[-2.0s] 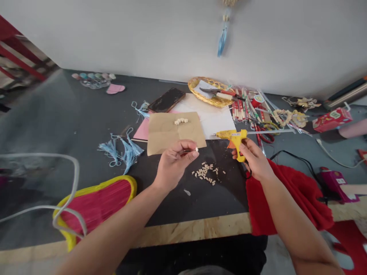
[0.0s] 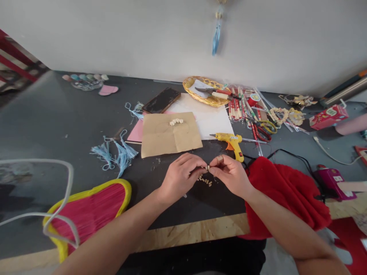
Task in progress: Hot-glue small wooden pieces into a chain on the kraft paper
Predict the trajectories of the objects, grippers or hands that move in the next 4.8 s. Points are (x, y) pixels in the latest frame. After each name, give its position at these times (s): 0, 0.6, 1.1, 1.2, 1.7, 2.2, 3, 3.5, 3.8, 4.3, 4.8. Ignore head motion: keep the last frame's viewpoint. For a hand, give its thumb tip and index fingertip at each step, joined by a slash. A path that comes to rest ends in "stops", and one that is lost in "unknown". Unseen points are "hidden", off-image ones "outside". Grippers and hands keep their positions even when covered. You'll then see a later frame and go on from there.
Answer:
right hand: (209, 168)/(212, 168) (209, 168)/(211, 169) (217, 164)/(215, 163) (220, 162)/(216, 163) (214, 175)/(216, 174) (213, 170)/(213, 170) (211, 172)/(210, 171) (212, 172)/(209, 172) (210, 173)/(209, 172) (211, 173)/(211, 173) (210, 174)/(208, 171)

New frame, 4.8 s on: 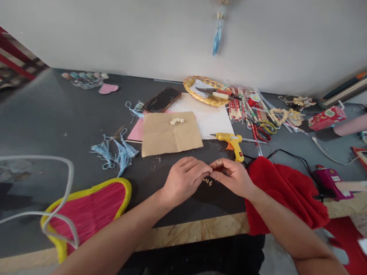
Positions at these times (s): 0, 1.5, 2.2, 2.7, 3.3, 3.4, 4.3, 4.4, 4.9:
small cluster of glued wooden pieces: (210, 171) (211, 169) (212, 172) (210, 174) (210, 174) (211, 174) (207, 168) (207, 167) (201, 162)
left hand: (208, 171)/(211, 172) (212, 171)/(209, 169) (213, 175)/(212, 177) (214, 175)/(212, 181) (215, 177)/(212, 180) (215, 178)/(212, 179) (207, 166)/(207, 169) (206, 165)/(207, 169) (201, 159)/(203, 165)
right hand: (211, 174)/(208, 170) (213, 170)/(210, 170) (212, 176)/(210, 171) (212, 176)/(209, 174) (213, 178)/(208, 174) (212, 178)/(208, 173) (222, 166)/(222, 152) (226, 164)/(225, 151) (253, 179)/(253, 170)

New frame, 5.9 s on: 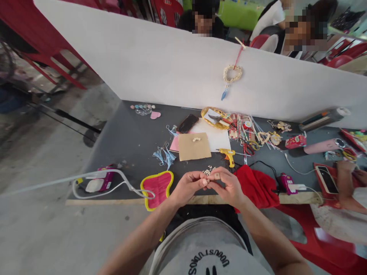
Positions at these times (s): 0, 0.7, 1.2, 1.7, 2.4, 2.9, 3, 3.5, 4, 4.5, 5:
left hand: (208, 181)/(208, 185) (208, 180)/(210, 180) (208, 178)/(208, 182) (208, 176)/(210, 175) (209, 185)/(206, 192) (207, 181)/(210, 186) (208, 182)/(212, 185) (208, 180)/(210, 184) (207, 178)/(206, 187) (206, 184)/(202, 186) (207, 186)/(207, 186)
right hand: (209, 184)/(207, 180) (210, 181)/(207, 180) (208, 180)/(205, 179) (212, 175)/(209, 173) (208, 188)/(204, 184) (208, 184)/(207, 183) (209, 185)/(209, 183) (210, 186)/(211, 182) (211, 186)/(212, 184) (210, 185)/(211, 183) (208, 186)/(209, 182)

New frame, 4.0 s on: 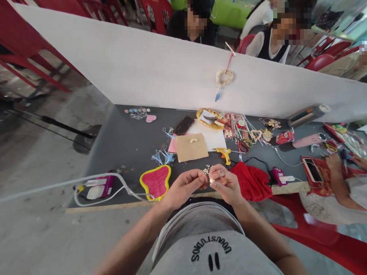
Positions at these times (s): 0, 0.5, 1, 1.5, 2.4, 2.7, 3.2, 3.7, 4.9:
small cluster of glued wooden pieces: (212, 181) (210, 180) (209, 181) (208, 183) (207, 185) (207, 186) (206, 186) (205, 182) (192, 178)
left hand: (207, 177)/(206, 186) (206, 183)/(202, 185) (207, 184)/(207, 184) (207, 181)/(205, 188) (208, 182)/(204, 191) (208, 188)/(206, 189) (208, 187)/(204, 190) (207, 184)/(205, 187) (192, 178)/(192, 179)
right hand: (211, 184)/(211, 182) (210, 183)/(210, 181) (208, 184)/(209, 181) (208, 186)/(207, 183) (205, 191)/(205, 184) (206, 189)/(205, 186) (206, 188)/(205, 188) (205, 185)/(203, 183) (220, 172)/(220, 170)

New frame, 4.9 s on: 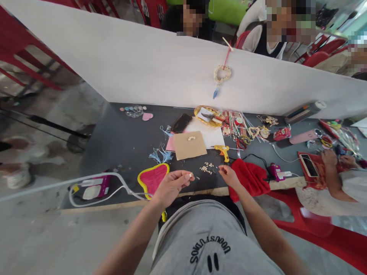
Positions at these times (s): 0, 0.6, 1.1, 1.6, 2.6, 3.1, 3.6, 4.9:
small cluster of glued wooden pieces: (191, 175) (188, 175) (185, 174) (188, 178) (198, 165) (198, 166) (210, 174) (206, 176)
left hand: (190, 175)/(191, 176) (186, 174)/(188, 176) (184, 174)/(186, 175) (186, 178)/(188, 180) (198, 166)/(198, 168) (199, 166)/(198, 167) (211, 175)/(210, 175) (208, 178)/(206, 178)
right hand: (219, 169)/(218, 167) (212, 166)/(213, 163) (209, 165)/(210, 162) unknown

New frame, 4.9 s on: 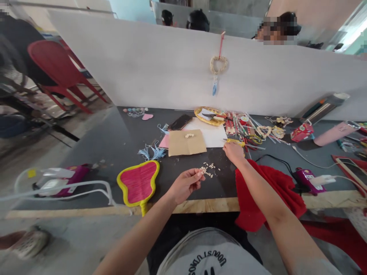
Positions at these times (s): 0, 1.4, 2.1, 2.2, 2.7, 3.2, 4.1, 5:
small cluster of glued wooden pieces: (202, 172) (148, 143) (196, 154) (197, 154) (197, 158) (203, 161) stops
pink hand fan with yellow rim: (138, 183) (149, 195) (142, 189) stops
left hand: (204, 173)/(202, 176) (148, 141)/(148, 141) (196, 154)/(197, 156) (196, 155)/(198, 157) (197, 157)/(197, 161) (203, 162)/(202, 164) (203, 162)/(202, 166) (203, 162)/(204, 164)
right hand: (225, 148)/(224, 149) (152, 207)/(152, 202) (211, 152)/(209, 151) (209, 155)/(207, 155) (210, 157)/(205, 156) (205, 162)/(201, 160) stops

